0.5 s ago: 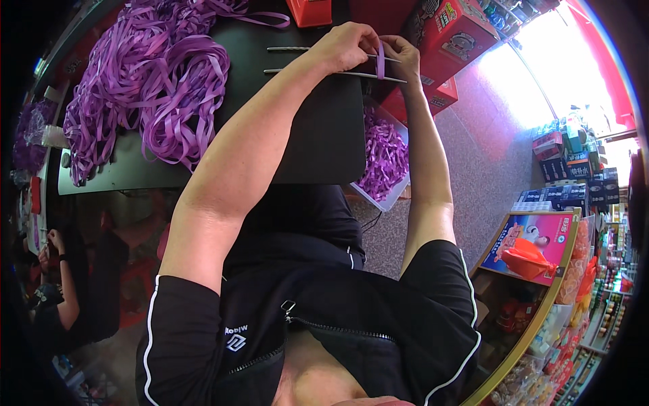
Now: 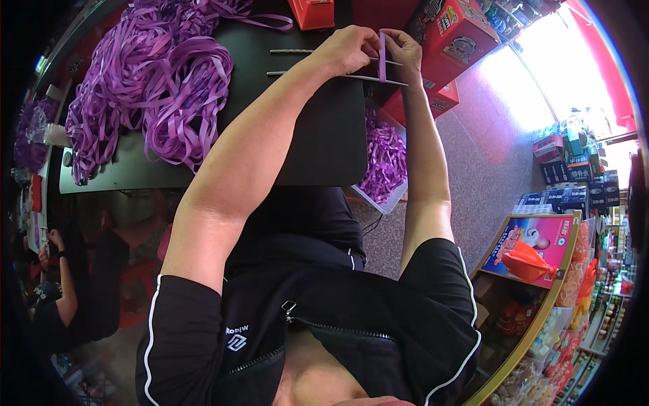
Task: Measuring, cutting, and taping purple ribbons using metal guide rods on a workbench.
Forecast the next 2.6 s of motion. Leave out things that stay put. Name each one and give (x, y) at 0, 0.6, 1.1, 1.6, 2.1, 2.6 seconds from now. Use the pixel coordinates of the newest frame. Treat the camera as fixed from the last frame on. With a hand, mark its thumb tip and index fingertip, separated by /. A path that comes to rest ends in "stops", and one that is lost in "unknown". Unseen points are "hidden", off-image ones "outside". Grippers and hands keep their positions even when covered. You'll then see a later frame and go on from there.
short purple ribbon strip: (382, 59) (377, 68) (380, 73) stops
left hand: (364, 60)/(376, 49) (364, 59)/(379, 53) (365, 60)/(379, 55) (366, 42)/(386, 34) (379, 59)/(370, 68) (375, 35)/(377, 61)
right hand: (382, 35)/(380, 31) (374, 75)/(374, 70) (371, 101)/(372, 92) (383, 92)/(387, 92) (406, 73)/(390, 89) (387, 99)/(384, 96)

